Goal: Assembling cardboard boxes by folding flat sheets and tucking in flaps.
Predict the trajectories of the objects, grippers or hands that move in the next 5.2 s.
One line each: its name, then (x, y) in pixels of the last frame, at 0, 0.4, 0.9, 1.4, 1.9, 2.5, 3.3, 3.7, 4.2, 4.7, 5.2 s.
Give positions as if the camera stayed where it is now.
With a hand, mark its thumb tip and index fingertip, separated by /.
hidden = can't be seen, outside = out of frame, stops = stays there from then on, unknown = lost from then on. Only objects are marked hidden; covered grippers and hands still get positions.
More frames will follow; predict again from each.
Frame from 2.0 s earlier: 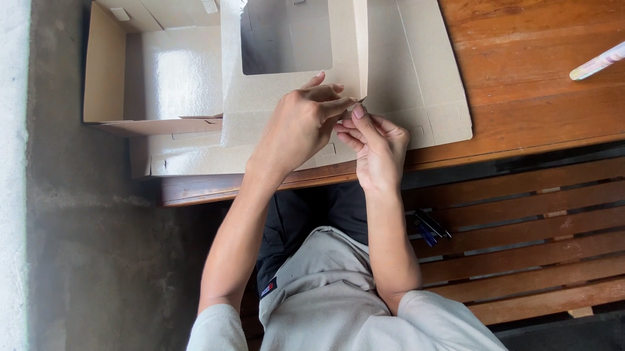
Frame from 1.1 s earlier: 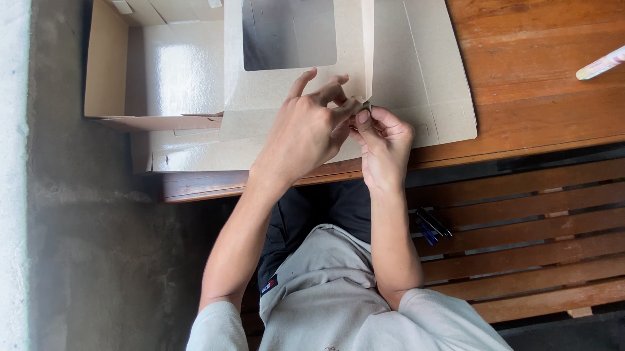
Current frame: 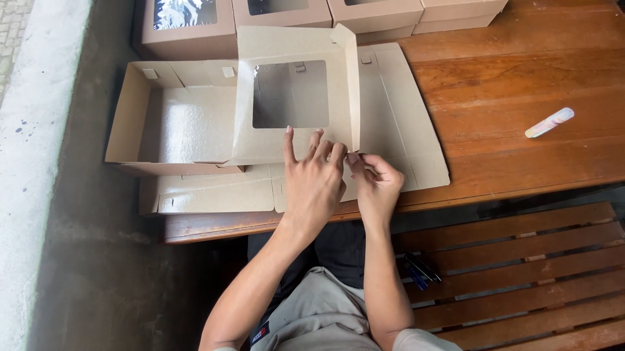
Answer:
brown cardboard box with window lid: (237, 107) (234, 110) (240, 119) (299, 204) (314, 215) (345, 137) (341, 135) (349, 131) (351, 124) (353, 116) (357, 114)
left hand: (329, 172)/(341, 157) (327, 174)/(341, 161) (336, 180)/(343, 176) (202, 331)/(221, 327) (159, 212)/(182, 228) (271, 233)/(288, 224) (281, 256)/(317, 231) (267, 232)/(303, 203) (299, 213)/(307, 219) (297, 210)/(315, 209) (295, 209)/(312, 214)
right hand: (350, 155)/(350, 158) (355, 154)/(357, 144) (381, 164)/(383, 140) (384, 151)/(385, 120) (433, 249)/(424, 251) (328, 202)/(350, 202) (327, 227)/(321, 238) (337, 219)/(335, 241) (320, 223)/(318, 234) (321, 213)/(319, 224) (323, 215)/(316, 223)

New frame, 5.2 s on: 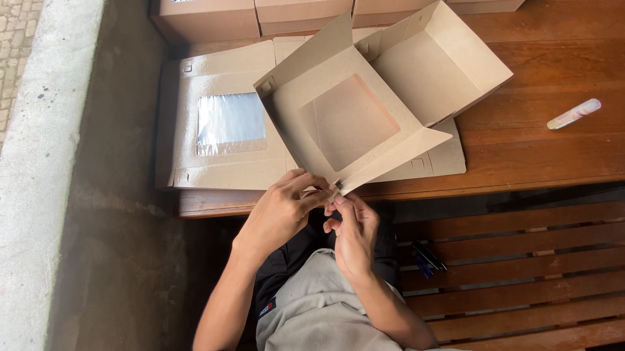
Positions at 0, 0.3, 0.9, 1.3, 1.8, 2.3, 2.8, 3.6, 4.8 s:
brown cardboard box with window lid: (376, 96) (375, 95) (373, 97) (374, 95) (375, 93) (374, 92) (373, 93) (370, 117) (364, 124)
left hand: (309, 189)/(326, 195) (319, 196)/(335, 200) (317, 198)/(333, 203) (320, 199)/(332, 202) (332, 207)/(337, 190) (326, 193)/(332, 175) (323, 189)/(336, 170) (323, 183)/(326, 184) (314, 182)/(322, 183)
right hand: (336, 197)/(329, 205) (335, 197)/(329, 196) (336, 199)/(331, 201) (333, 197)/(329, 196) (332, 188)/(330, 189) (341, 189)/(332, 193) (338, 190)/(330, 196) (337, 193)/(333, 192) (331, 185)/(325, 190)

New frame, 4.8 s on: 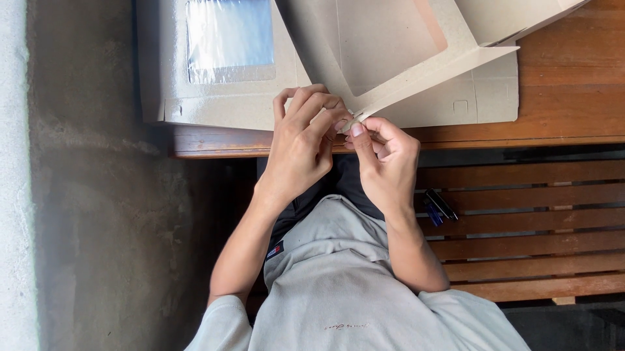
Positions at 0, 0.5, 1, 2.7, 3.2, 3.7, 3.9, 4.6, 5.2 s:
brown cardboard box with window lid: (415, 41) (409, 39) (427, 9) (369, 20) (354, 16) (340, 13) (318, 14) (313, 8) (320, 14)
left hand: (337, 120)/(348, 122) (335, 128)/(349, 123) (337, 131)/(356, 82) unknown
right hand: (358, 125)/(349, 130) (351, 120)/(349, 124) (352, 116)/(352, 134) (351, 149)/(371, 115) (397, 114)/(394, 107) outside outside outside/(414, 2) outside

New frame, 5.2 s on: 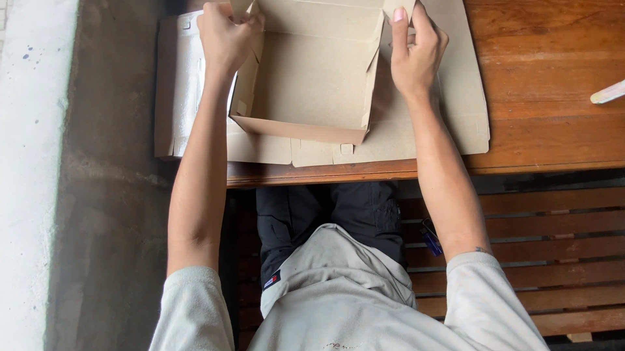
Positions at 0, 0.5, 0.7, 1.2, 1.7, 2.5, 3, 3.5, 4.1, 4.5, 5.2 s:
brown cardboard box with window lid: (311, 66) (311, 63) (304, 66) (307, 71) (312, 66) (314, 65) (315, 65) (320, 57) (319, 31) (386, 16) outside
left hand: (252, 17)/(242, 31) (231, 41)/(243, 33) (215, 52)/(230, 29) (272, 118)/(249, 60) (268, 99)/(217, 61) (216, 71)/(207, 40) (254, 80)/(246, 50) (265, 40)/(257, 24) (255, 34)/(235, 8) (315, 89)/(304, 56) (331, 109)/(320, 76)
right hand: (401, 12)/(395, 15) (398, 37)/(391, 16) (392, 55)/(376, 10) (370, 55)/(364, 16) (359, 54)/(361, 8) (365, 46)/(368, 7) (362, 47)/(364, 8) (378, 38)/(369, 19) (380, 44)/outside (455, 5)/outside (592, 28)/(583, 22)

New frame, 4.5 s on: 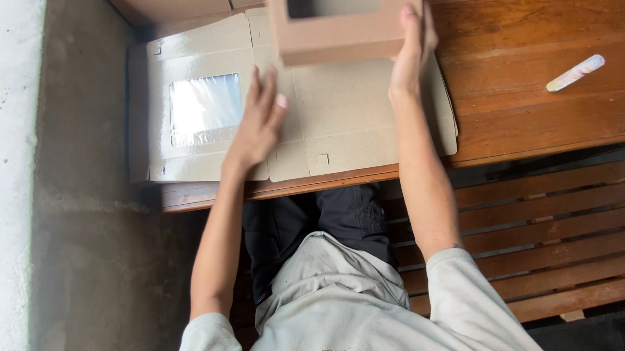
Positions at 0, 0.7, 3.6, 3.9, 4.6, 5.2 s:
brown cardboard box with window lid: (347, 27) outside hidden hidden hidden outside
left hand: (286, 102)/(272, 72) (305, 119)/(291, 89) (287, 94)/(282, 74) stops
right hand: (406, 13)/outside (530, 23)/(524, 18) unknown

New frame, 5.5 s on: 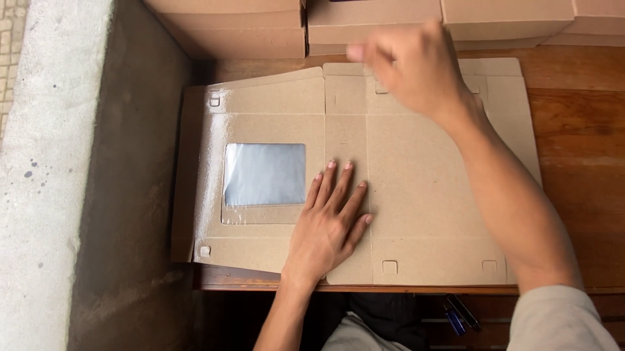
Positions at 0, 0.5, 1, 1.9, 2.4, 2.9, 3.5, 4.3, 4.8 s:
brown cardboard box with window lid: (589, 21) (589, 21) (602, 35) hidden hidden hidden hidden hidden hidden
left hand: (371, 217)/(365, 181) (381, 235)/(380, 198) (392, 266)/(384, 196) (393, 239)/(383, 183) (392, 248)/(381, 190) (388, 253)/(379, 194) (388, 254)/(379, 193) (390, 245)/(386, 199) (364, 276)/(354, 264)
right hand: (361, 40)/(371, 62) (469, 123)/(467, 120) outside unknown

